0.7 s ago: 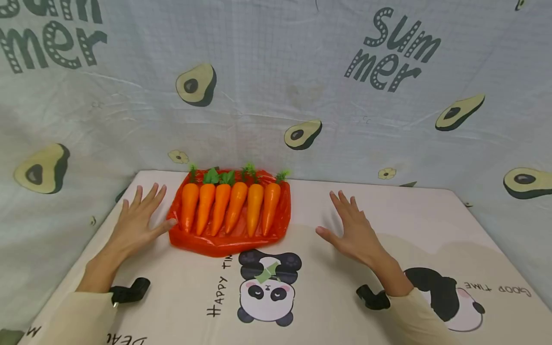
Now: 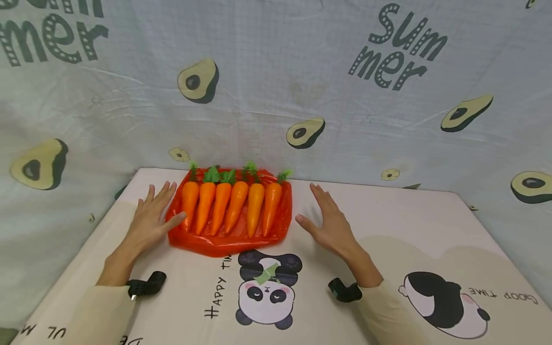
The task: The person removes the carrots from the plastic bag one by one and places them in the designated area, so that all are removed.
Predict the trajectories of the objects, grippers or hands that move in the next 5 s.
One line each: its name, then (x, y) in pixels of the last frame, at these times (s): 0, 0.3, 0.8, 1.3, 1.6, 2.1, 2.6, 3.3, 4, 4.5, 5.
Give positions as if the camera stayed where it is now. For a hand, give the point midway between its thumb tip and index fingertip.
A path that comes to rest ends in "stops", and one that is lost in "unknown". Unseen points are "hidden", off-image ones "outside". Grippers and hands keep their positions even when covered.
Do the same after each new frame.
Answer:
orange toy carrot: (272, 204) (272, 204) (272, 204) (272, 204) (272, 204) (272, 204) (272, 204) (271, 205) (272, 202) (274, 198) (284, 192)
left hand: (177, 199) (180, 201) (182, 206) (184, 209) stops
right hand: (300, 201) (293, 198) (279, 195) (273, 197) (270, 200) (269, 204) (269, 204) (269, 202) (273, 198) (274, 193) (284, 187)

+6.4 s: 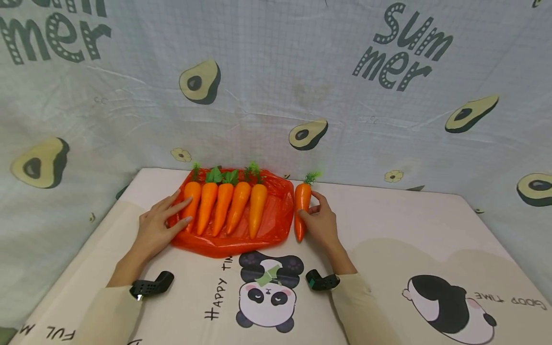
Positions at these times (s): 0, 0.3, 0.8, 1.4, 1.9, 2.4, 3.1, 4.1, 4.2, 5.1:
right hand: (303, 201) (302, 203) (300, 204) (300, 204) (301, 203) (303, 202) (299, 189) (260, 193) (259, 194) (256, 197)

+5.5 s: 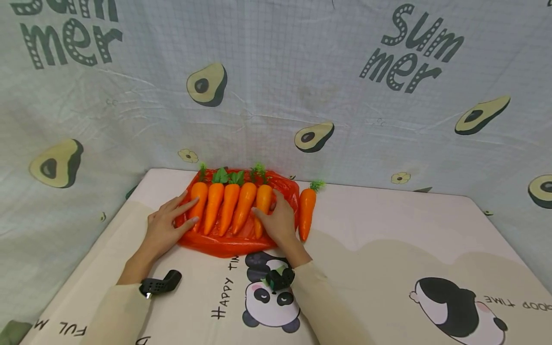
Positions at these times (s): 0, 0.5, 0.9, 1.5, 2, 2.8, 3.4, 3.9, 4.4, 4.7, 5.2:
yellow-orange toy carrot: (263, 206) (263, 206) (264, 207) (264, 203) (276, 195) (309, 195) (322, 204) (325, 212) stops
right hand: (260, 199) (262, 200) (263, 200) (264, 194) (276, 187) (308, 188) (322, 197) (325, 202) stops

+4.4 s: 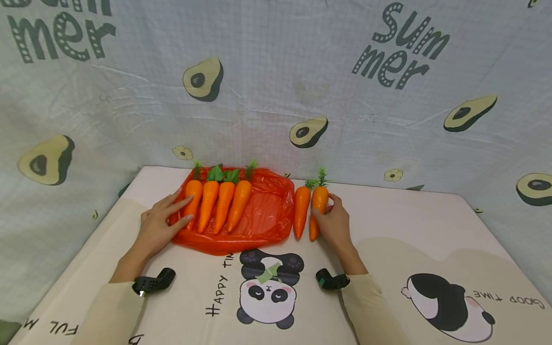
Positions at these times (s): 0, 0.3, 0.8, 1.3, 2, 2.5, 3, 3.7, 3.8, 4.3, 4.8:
right hand: (317, 201) (317, 202) (317, 202) (316, 203) (317, 203) (320, 200) (314, 192) (287, 184) (282, 184) (262, 185) (249, 188)

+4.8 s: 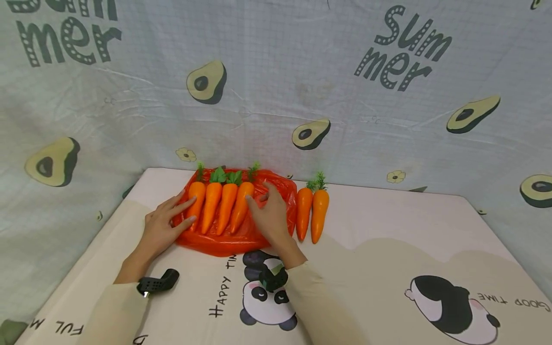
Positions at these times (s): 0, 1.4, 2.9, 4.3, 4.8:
orange toy carrot: (242, 202) (242, 202) (245, 202) (274, 193) (291, 194)
right hand: (252, 189) (242, 195) (245, 194) (274, 185) (290, 186)

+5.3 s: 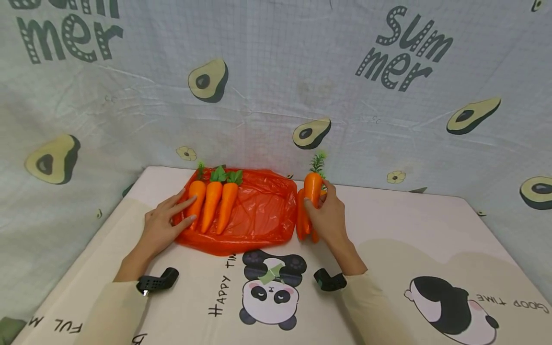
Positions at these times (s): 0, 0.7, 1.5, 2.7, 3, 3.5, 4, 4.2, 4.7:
orange toy carrot: (311, 196) (332, 202) (337, 211) (336, 215) stops
right hand: (311, 189) (331, 195) (338, 204) (336, 208) stops

